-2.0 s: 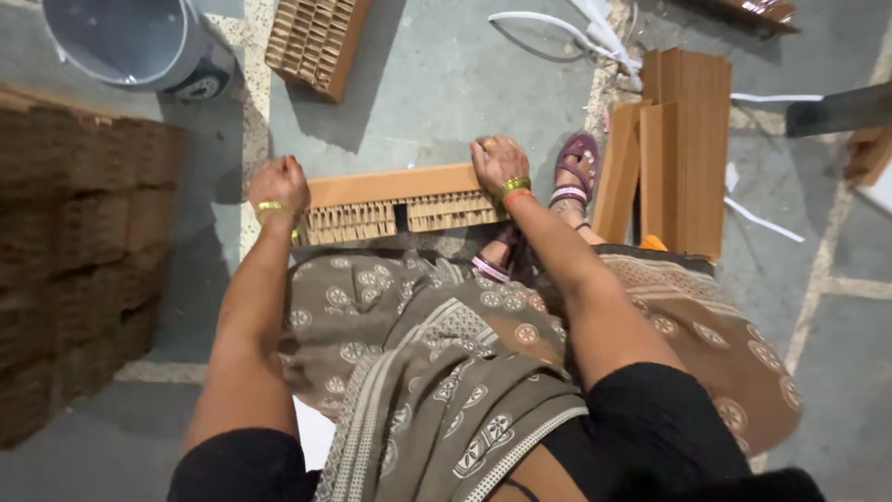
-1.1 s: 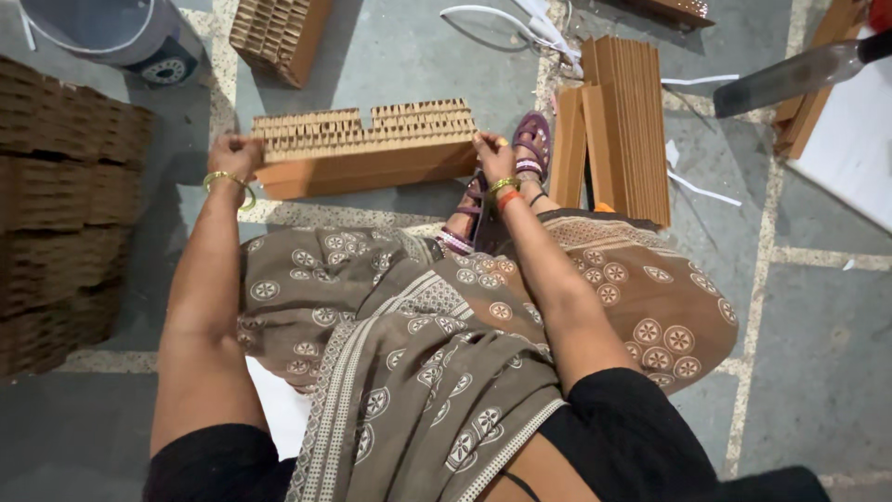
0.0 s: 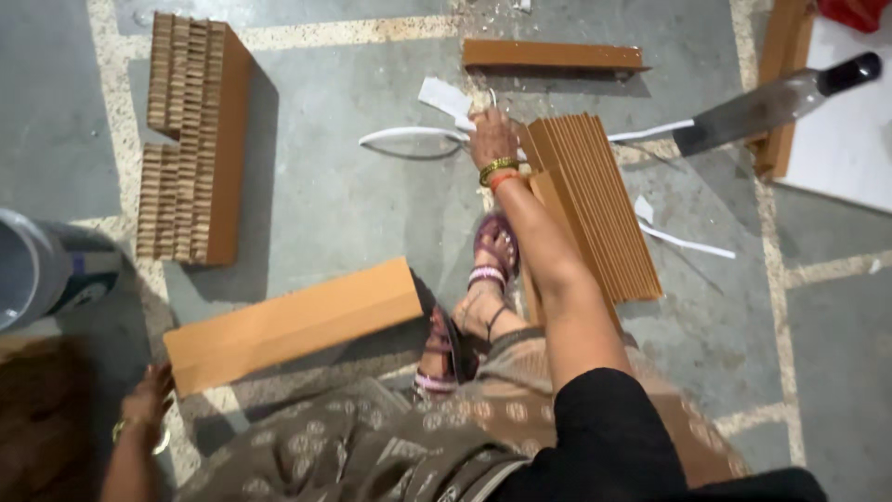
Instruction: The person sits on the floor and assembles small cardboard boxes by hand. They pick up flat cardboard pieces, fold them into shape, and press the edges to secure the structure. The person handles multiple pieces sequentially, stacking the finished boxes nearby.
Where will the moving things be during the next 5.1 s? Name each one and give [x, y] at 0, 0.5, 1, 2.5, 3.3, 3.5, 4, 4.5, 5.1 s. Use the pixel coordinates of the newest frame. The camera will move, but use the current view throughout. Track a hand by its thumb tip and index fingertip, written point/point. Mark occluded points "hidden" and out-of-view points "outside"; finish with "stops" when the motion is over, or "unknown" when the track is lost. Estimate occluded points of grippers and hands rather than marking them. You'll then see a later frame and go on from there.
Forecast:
honeycomb cardboard block with brown edging: [294, 325] [289, 346] [286, 340] [311, 337] outside stops
brown cardboard angle strip: [555, 57] [541, 66] [532, 72] [611, 132] outside outside outside outside [282, 467]
left hand: [152, 354]/[178, 352] [200, 379]/[194, 368] [227, 381]/[222, 376] [242, 376]/[231, 369] [426, 417]/[394, 369] [416, 420]/[386, 371] [404, 394]/[383, 352] [287, 501]/[265, 397] [380, 443]/[367, 334]
right hand: [473, 131]/[471, 120] [459, 86]/[462, 87] [471, 89]/[451, 55] [590, 113]/[670, 39] outside outside outside outside/[420, 462] [472, 397]/[466, 304]

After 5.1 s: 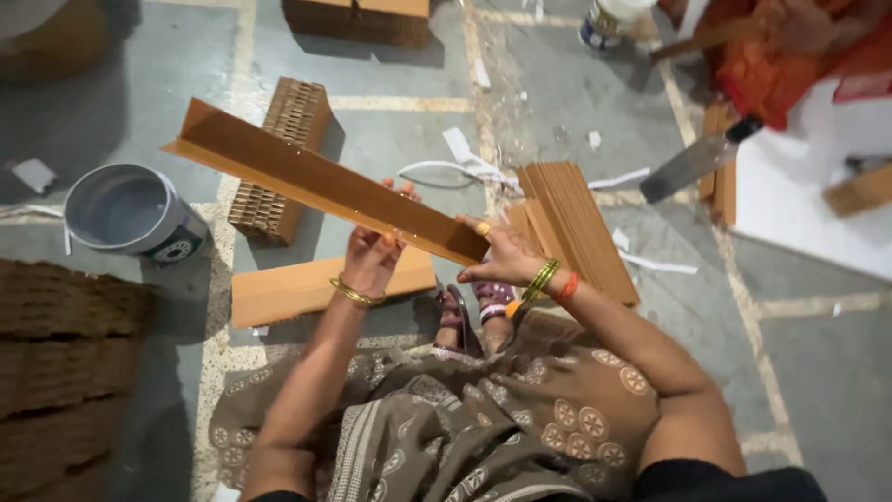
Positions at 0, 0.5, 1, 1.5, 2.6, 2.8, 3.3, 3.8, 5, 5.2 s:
brown cardboard angle strip: [341, 191] [337, 199] [351, 188] [376, 197] [385, 199] [376, 209] [362, 224] [380, 225] [380, 260] [378, 266]
left hand: [392, 237]/[392, 186] [423, 261]/[411, 229] [425, 254]/[417, 237] [424, 253]/[441, 248] [421, 265]/[414, 226] [418, 265]/[411, 228] [416, 259]/[410, 237] [422, 264]/[409, 234] [414, 269]/[387, 238] [418, 263]/[399, 254]
right hand: [459, 282]/[457, 212] [444, 294]/[444, 256] [440, 292]/[439, 267] [422, 271]/[419, 208] [413, 271]/[418, 208] [414, 272]/[417, 212] [420, 270]/[424, 249] [432, 275]/[423, 212] [404, 273]/[404, 244] [415, 270]/[411, 257]

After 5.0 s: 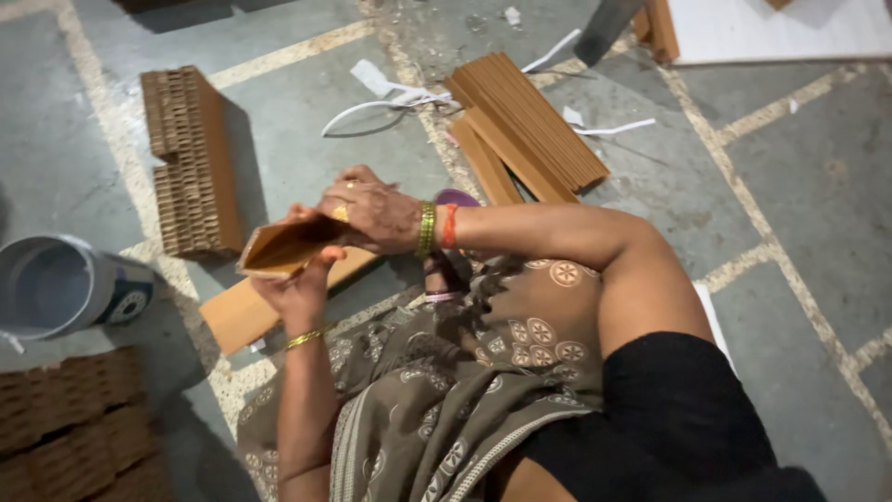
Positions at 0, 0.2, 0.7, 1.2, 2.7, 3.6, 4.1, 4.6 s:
brown cardboard angle strip: [295, 243] [298, 248] [304, 227] [308, 241] [260, 227] [189, 183] [166, 216] [144, 240]
left hand: [338, 239]/[293, 216] [342, 229]/[316, 227] [341, 245]/[291, 206] [340, 247]/[302, 228] [297, 227]/[278, 212] [319, 207]/[312, 197] [281, 218]/[251, 193] [332, 217]/[320, 202]
right hand: [329, 247]/[317, 216] [341, 238]/[331, 226] [345, 231]/[323, 200] [326, 251]/[311, 223] [344, 239]/[313, 196] [338, 217]/[333, 204] [372, 221]/[343, 182] [348, 225]/[350, 206]

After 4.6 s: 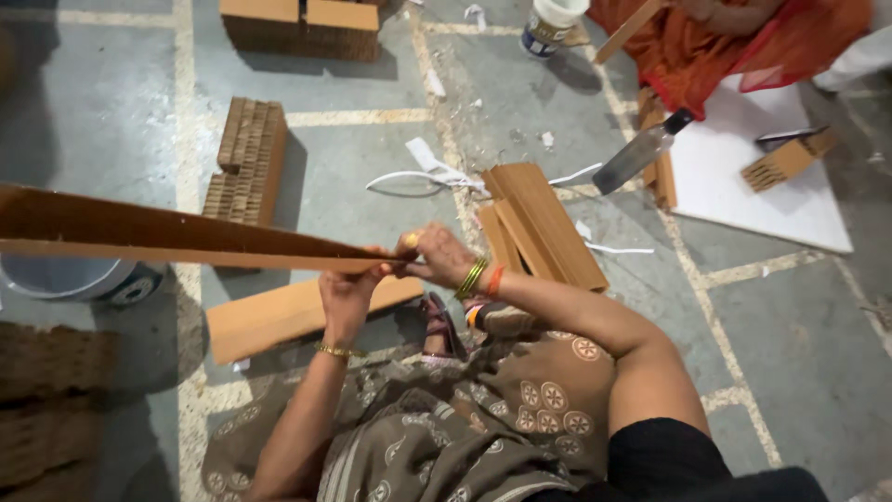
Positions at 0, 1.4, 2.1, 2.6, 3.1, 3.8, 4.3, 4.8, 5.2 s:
brown cardboard angle strip: [223, 243] [295, 259] [340, 269] [367, 267] [367, 262] [360, 269] [344, 265] [328, 271] [306, 250]
left hand: [386, 264]/[379, 249] [359, 273]/[343, 246] [392, 274]/[376, 248] [376, 270]/[361, 255] [371, 269]/[354, 245] [362, 270]/[350, 267] [308, 279]/[290, 263] [389, 269]/[379, 255] [360, 260]/[343, 238]
right hand: [396, 275]/[402, 259] [387, 291]/[377, 256] [383, 291]/[364, 240] [389, 269]/[392, 256] [383, 276]/[374, 243] [380, 275]/[383, 263] [401, 279]/[385, 246] [392, 272]/[392, 257] [401, 276]/[386, 236]

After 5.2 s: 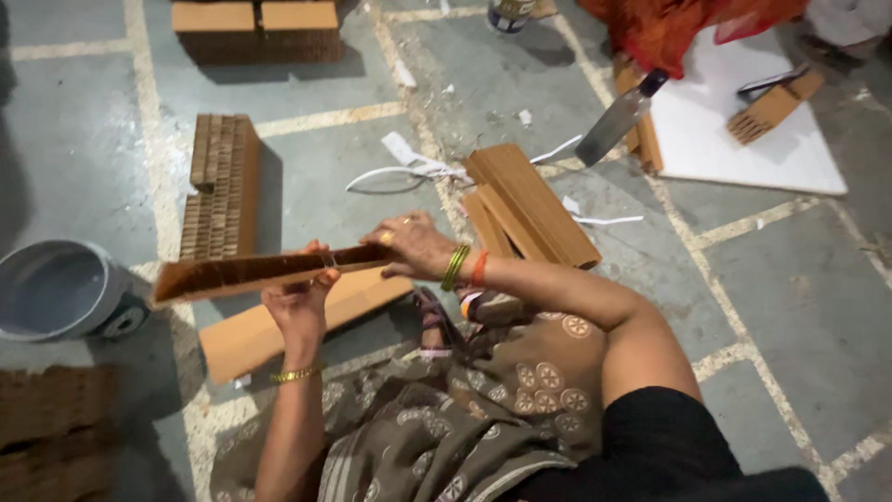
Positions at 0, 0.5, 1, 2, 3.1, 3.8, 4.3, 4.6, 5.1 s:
brown cardboard angle strip: [279, 271] [238, 284] [226, 292] [185, 286] [255, 253] [283, 253] [303, 260] [310, 263] [282, 266]
left hand: [336, 273]/[315, 253] [345, 280]/[326, 256] [331, 283]/[315, 265] [342, 270]/[329, 254] [303, 259]/[287, 242] [95, 321]/[131, 272] [144, 295]/[160, 272] [165, 310]/[178, 292] [154, 316]/[161, 308]
right hand: [381, 282]/[360, 245] [374, 283]/[365, 263] [380, 295]/[360, 258] [381, 279]/[368, 254] [413, 254]/[407, 237] [434, 233]/[422, 206] [436, 212]/[429, 213] [426, 212]/[422, 207] [387, 221]/[382, 195]

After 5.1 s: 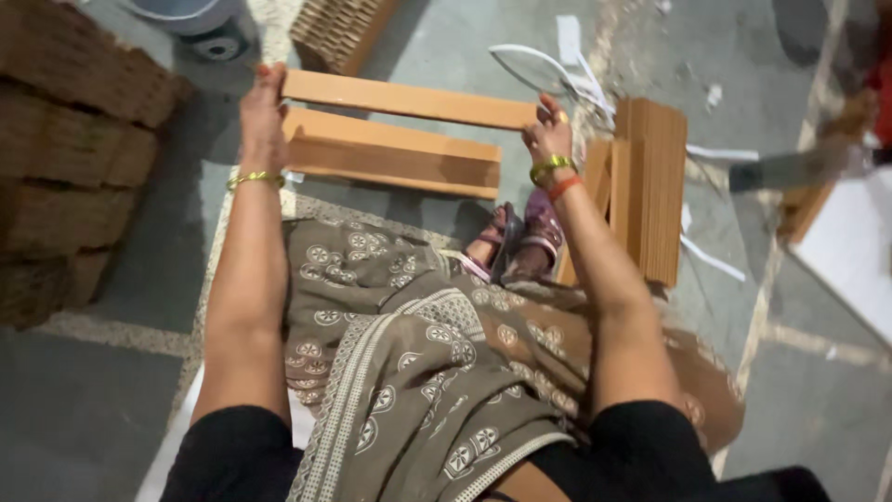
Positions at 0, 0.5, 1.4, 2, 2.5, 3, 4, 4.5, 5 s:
honeycomb cardboard block with brown edging: [390, 156] [390, 156] [404, 164] [390, 160] [390, 164] [394, 154] [427, 137] [425, 168] [413, 174]
brown cardboard angle strip: [410, 100] [405, 119] [403, 138] [392, 138] [390, 156] [389, 149] [417, 135] [432, 163] [424, 158]
left hand: [274, 68]/[282, 64] [286, 77]/[298, 92] [322, 132]/[326, 101] [329, 210]/[354, 122] [324, 197]/[347, 134] [340, 172]/[345, 123] [366, 172]/[372, 113] [384, 192]/[394, 135] [354, 124]/[337, 109]
right hand: [529, 126]/[544, 95] [509, 136]/[520, 113] [477, 164]/[481, 138] [461, 229]/[454, 151] [464, 221]/[461, 156] [453, 203]/[460, 149] [479, 183]/[479, 124] [482, 211]/[496, 153] [489, 213]/[500, 150]

